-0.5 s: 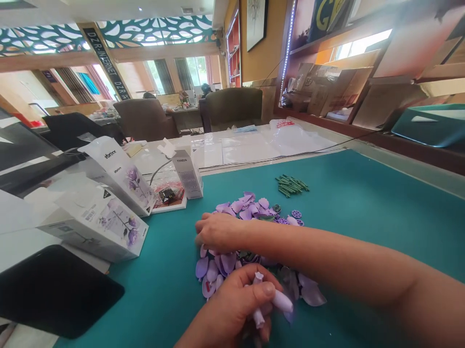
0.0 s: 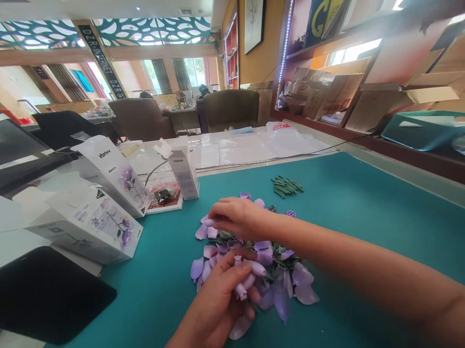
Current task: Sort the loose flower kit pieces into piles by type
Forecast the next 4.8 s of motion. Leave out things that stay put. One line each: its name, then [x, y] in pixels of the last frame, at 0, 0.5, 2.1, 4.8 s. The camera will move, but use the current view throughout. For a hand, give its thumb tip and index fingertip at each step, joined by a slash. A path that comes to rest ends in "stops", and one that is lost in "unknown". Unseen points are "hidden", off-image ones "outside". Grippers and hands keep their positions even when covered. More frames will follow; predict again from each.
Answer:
first bunch of lilac flower buds: [246, 277] [236, 276] [341, 215] [327, 206]
left hand: [252, 261]/[252, 256] [233, 239]/[244, 250] [347, 235]/[332, 200] unknown
right hand: [208, 225]/[211, 224] [240, 259]/[241, 256] [322, 197]/[326, 205] [286, 233]/[282, 227]

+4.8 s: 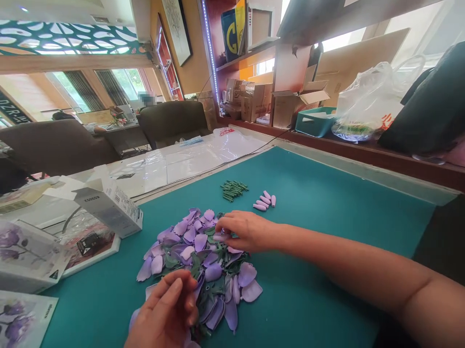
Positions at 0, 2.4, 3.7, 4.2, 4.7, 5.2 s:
second bunch of lilac flower buds: hidden [180, 282] [124, 301] [126, 301] [121, 299] [150, 291]
right hand: [224, 244]/[220, 239] [202, 266]/[192, 264] [181, 305]/[183, 308] [182, 301]/[184, 302] [184, 284]/[180, 284] [164, 293]/[167, 290]

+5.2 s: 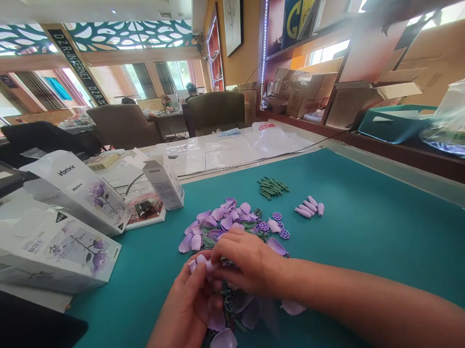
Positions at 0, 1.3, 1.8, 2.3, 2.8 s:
second bunch of lilac flower buds: [201, 264] [156, 267] [201, 270] [188, 269] [181, 263]
left hand: [207, 258]/[211, 256] [151, 254]/[156, 248] [192, 255]/[207, 246] [206, 262]/[199, 250] [198, 252]/[189, 246]
right hand: [213, 269]/[215, 268] [194, 304]/[198, 303] [216, 269]/[217, 264] [215, 247]/[205, 250] [214, 304]/[203, 302]

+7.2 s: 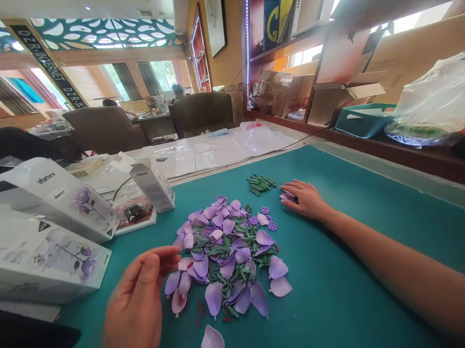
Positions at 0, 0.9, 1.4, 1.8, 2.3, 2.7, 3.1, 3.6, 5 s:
left hand: [146, 254]/[163, 254] [177, 247]/[181, 255] unknown
right hand: [283, 200]/[280, 189] [230, 251]/[210, 249] [246, 216]/[231, 214] [230, 223]/[218, 222] [223, 228]/[217, 226] [225, 226]/[222, 230] [211, 214]/[206, 214] [209, 217]/[208, 218] [298, 190]/[301, 193]

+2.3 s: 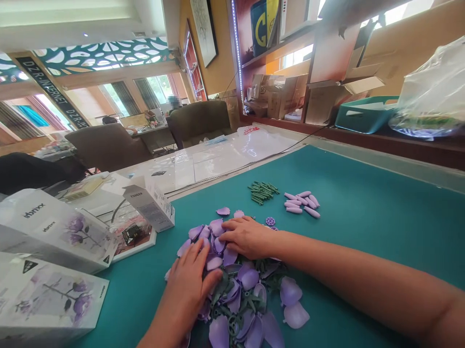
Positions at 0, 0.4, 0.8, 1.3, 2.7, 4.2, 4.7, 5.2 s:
heap of purple petals and green leaves: [232, 280] [233, 281] [231, 280] [231, 280] [231, 280] [223, 281] [212, 284] [191, 287]
left hand: [217, 267]/[210, 243] [221, 300]/[221, 271] [203, 289]/[214, 281] [179, 284]/[186, 285] unknown
right hand: [227, 246]/[220, 244] [228, 246]/[226, 249] [213, 230]/[208, 230] [211, 234]/[211, 235] [305, 197]/[308, 199] [267, 250]/[258, 227] [252, 251]/[244, 236] [227, 264]/[218, 245]

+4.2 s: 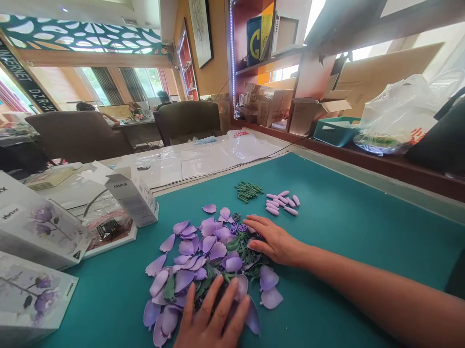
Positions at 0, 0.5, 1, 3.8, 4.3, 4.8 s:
heap of purple petals and green leaves: [207, 269] [196, 273] [174, 278] [170, 299] stops
small bunch of lilac petals: hidden hidden hidden [226, 308] [242, 331] [233, 327]
right hand: [249, 242]/[242, 222] [236, 244]/[229, 231] [211, 255]/[204, 238] [216, 262]/[208, 269] [154, 275]/[148, 279] [116, 300]/[119, 286]

